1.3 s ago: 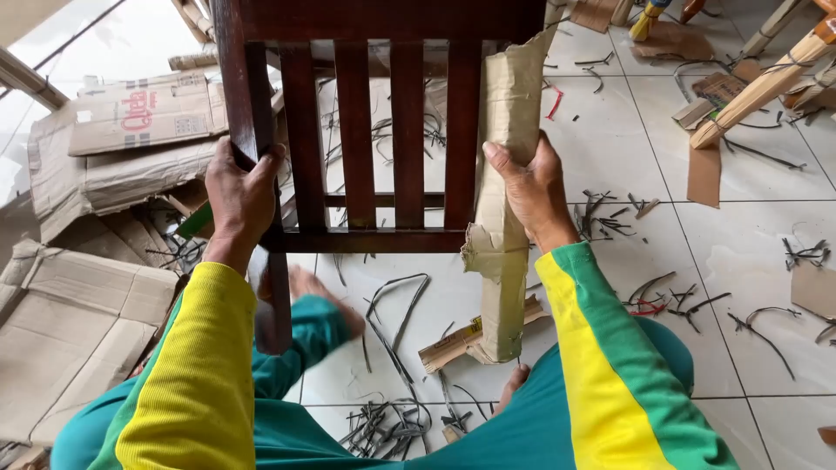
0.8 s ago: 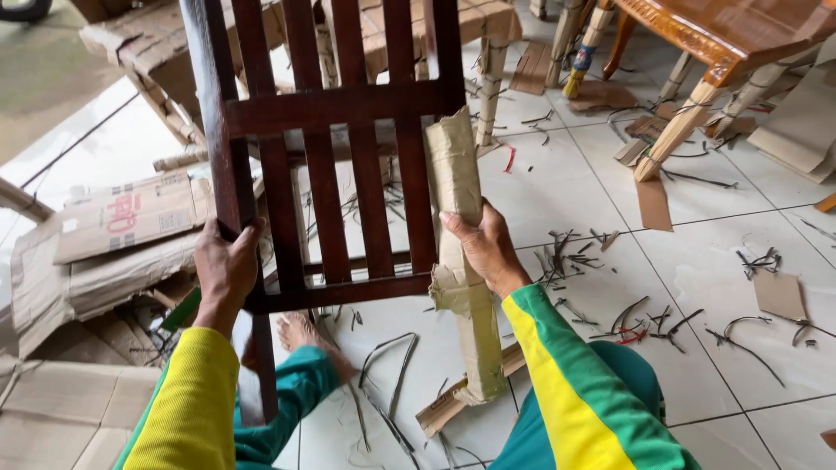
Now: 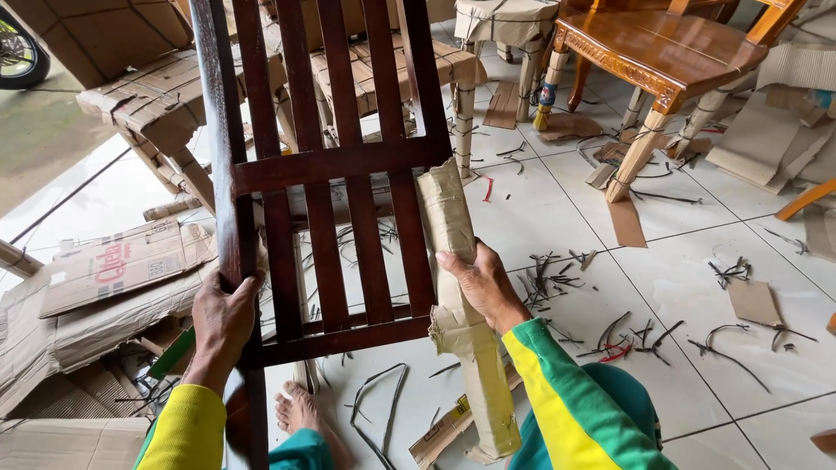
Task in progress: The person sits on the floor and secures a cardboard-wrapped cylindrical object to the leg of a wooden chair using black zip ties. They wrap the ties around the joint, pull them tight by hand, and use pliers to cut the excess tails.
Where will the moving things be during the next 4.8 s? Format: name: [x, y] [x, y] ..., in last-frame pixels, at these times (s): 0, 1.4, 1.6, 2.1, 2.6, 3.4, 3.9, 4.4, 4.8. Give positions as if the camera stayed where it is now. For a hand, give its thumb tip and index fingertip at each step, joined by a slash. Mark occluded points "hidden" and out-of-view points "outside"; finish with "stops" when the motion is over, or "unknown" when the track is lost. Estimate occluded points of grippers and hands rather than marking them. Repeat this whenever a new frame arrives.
dark wooden slatted chair: [342, 209] [358, 205] [360, 205] [363, 214] [367, 217] [366, 227] [372, 232] [366, 222] [366, 222]
folded cardboard sleeve: [457, 420] [457, 420] [457, 420] [457, 420] [457, 420] [457, 420] [457, 420] [414, 412] [270, 311]
left hand: [258, 273]/[242, 283] [283, 255]/[267, 261] [284, 253]/[269, 262] [289, 258]/[273, 266] [295, 259]/[279, 267] [293, 270]/[287, 275] [297, 270]/[262, 258] [236, 263]/[230, 257] [232, 268]/[242, 265]
right hand: [436, 253]/[446, 250] [436, 224]/[447, 231] [442, 221]/[450, 230] [441, 226]/[449, 232] [448, 229]/[454, 237] [476, 255]/[466, 259] [530, 429]/[524, 424] [479, 433]/[473, 437] [387, 427]/[376, 422]

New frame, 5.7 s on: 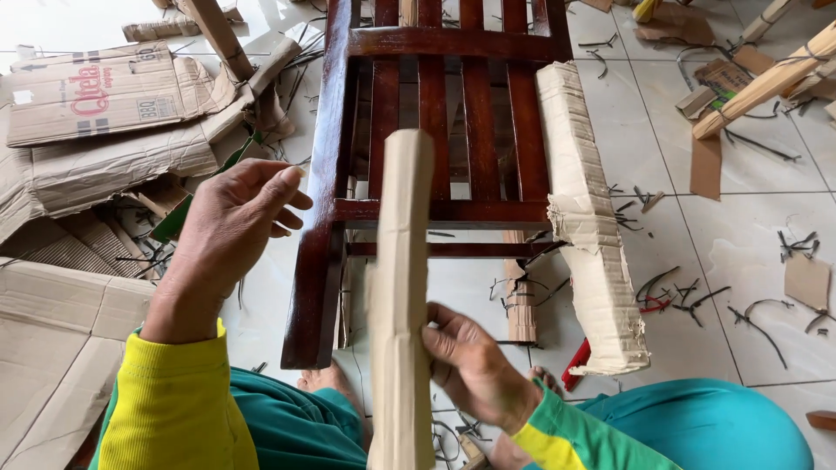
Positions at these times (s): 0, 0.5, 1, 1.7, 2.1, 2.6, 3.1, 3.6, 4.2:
folded cardboard sleeve: [402, 300] [426, 352] [437, 256] [435, 247] [436, 245] [436, 244] [439, 251] [438, 247] [450, 252]
left hand: [295, 172]/[304, 183] [281, 255]/[304, 276] [399, 303]/[393, 310] [354, 257]/[354, 268] [371, 252]/[369, 256] [360, 242]/[363, 255] [361, 245]/[357, 261] [459, 265]/[453, 237] [445, 262]/[445, 239]
right hand: [425, 332]/[399, 316] [430, 375]/[425, 354] [415, 280]/[419, 264] [439, 252]/[429, 260] [493, 236]/[487, 243] [478, 254]/[477, 252] [469, 270]/[467, 266] [472, 276]/[474, 282] [482, 264]/[484, 261]

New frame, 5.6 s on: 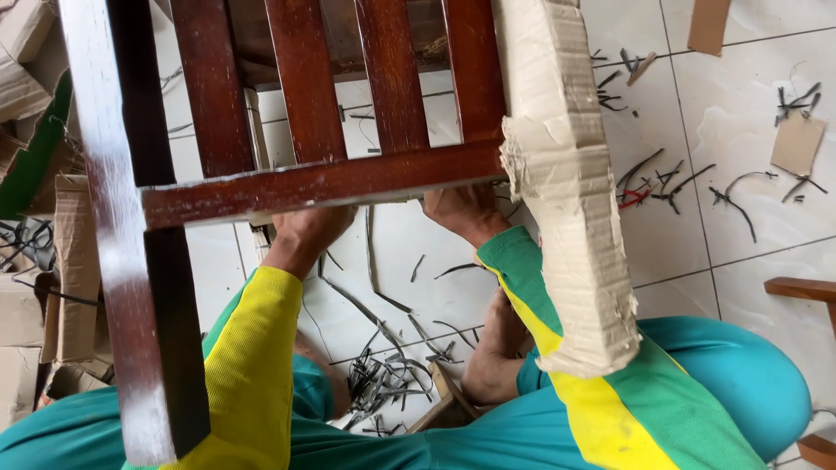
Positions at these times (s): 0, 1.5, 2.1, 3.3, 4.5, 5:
folded cardboard sleeve: [372, 202] [367, 195] [367, 195] [358, 192] [352, 203] [355, 201]
black tie strip: [366, 313] [351, 306] [361, 228] [450, 222] [445, 228] [452, 189]
left hand: [342, 192]/[342, 195] [334, 314]/[326, 316] [373, 228]/[390, 247] [453, 194]/[448, 163] [447, 159]/[437, 162] [454, 169]/[445, 178]
right hand: [417, 212]/[425, 191] [403, 320]/[403, 311] [397, 244]/[376, 224] [452, 228]/[438, 230] [448, 199]/[454, 211] [469, 192]/[456, 194]

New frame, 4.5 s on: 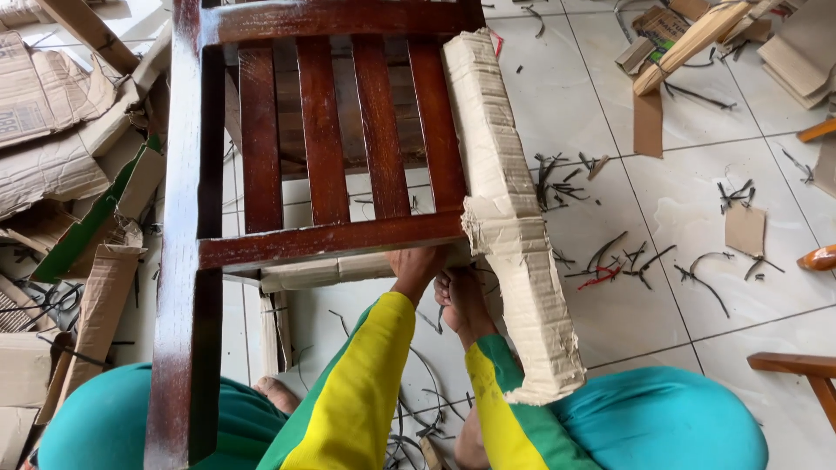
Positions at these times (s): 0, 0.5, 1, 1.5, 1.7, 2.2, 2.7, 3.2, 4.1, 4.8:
black tie strip: [440, 294] [446, 259] [443, 257] [439, 256] [442, 261] [450, 258] [447, 265] [438, 258] stops
left hand: [441, 231]/[432, 234] [445, 238]/[438, 245] [447, 254]/[445, 254] [438, 259]/[439, 259] [445, 262]/[447, 263] [438, 275]/[438, 259] [444, 261]/[441, 274] [438, 271]/[439, 272] [430, 272]/[431, 267] [438, 276]/[431, 258]
right hand: [442, 266]/[447, 276] [459, 258]/[448, 260] [443, 277]/[445, 273] [456, 273]/[461, 274] [436, 267]/[441, 256] [469, 261]/[460, 262] [457, 274]/[447, 278] [444, 278]/[437, 270] [438, 276]/[437, 275] [451, 266]/[448, 272]

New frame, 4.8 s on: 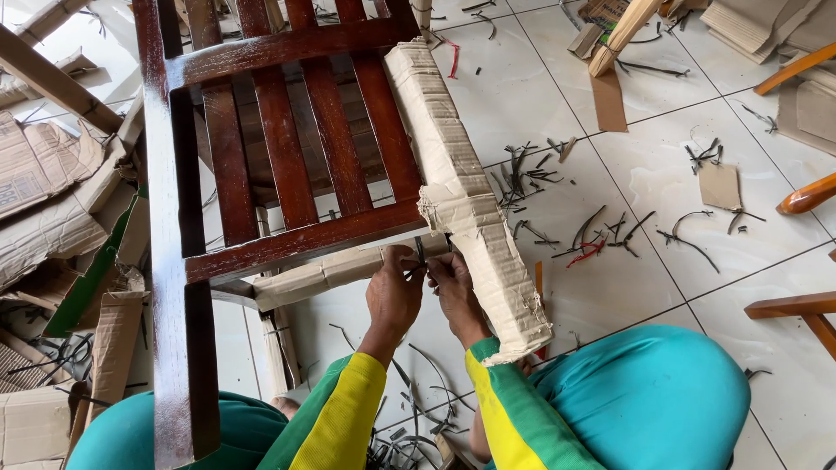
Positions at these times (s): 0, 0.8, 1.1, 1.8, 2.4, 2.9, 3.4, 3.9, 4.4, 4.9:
left hand: [419, 272]/[410, 256] [394, 234]/[396, 246] [402, 238]/[402, 248] [398, 242]/[402, 250] [422, 263]/[428, 260] [426, 263]/[427, 262] [424, 261]/[423, 259] [414, 263]/[417, 256] stops
right hand: [431, 261]/[429, 266] [438, 251]/[435, 252] [430, 238]/[420, 252] [440, 258]/[433, 269] [427, 251]/[431, 258] [434, 253]/[430, 254] [421, 256]/[417, 260] [429, 256]/[422, 258] [426, 260]/[415, 247] [433, 259]/[431, 261]

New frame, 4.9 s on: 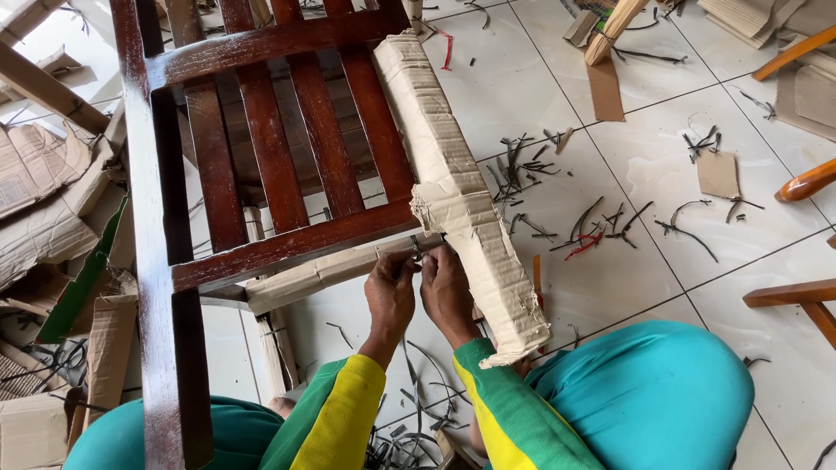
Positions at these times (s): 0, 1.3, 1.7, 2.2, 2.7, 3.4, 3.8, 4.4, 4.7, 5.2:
black tie strip: [417, 253] [416, 262] [415, 261] [411, 247] [413, 249] [411, 266] [382, 324] [343, 307] [373, 301] [367, 310]
red-handled knife: [538, 287] [538, 287] [546, 295] [575, 300] [518, 288] [422, 269] [426, 321] [454, 383] stops
left hand: [409, 260]/[412, 252] [403, 281]/[415, 276] [418, 267]/[396, 269] [406, 243]/[406, 245] [408, 263]/[404, 264] [419, 270]/[421, 274] [366, 268]/[375, 259] [328, 269]/[345, 259] [344, 300]/[354, 299] [368, 323]/[378, 320]
right hand: [430, 256]/[428, 258] [468, 294]/[467, 299] [530, 330]/[546, 312] [542, 324]/[546, 318] [476, 334]/[484, 351] [420, 285]/[408, 296] [420, 339]/[417, 342] [371, 329]/[360, 329] [375, 307]/[368, 313] [368, 306]/[362, 310]

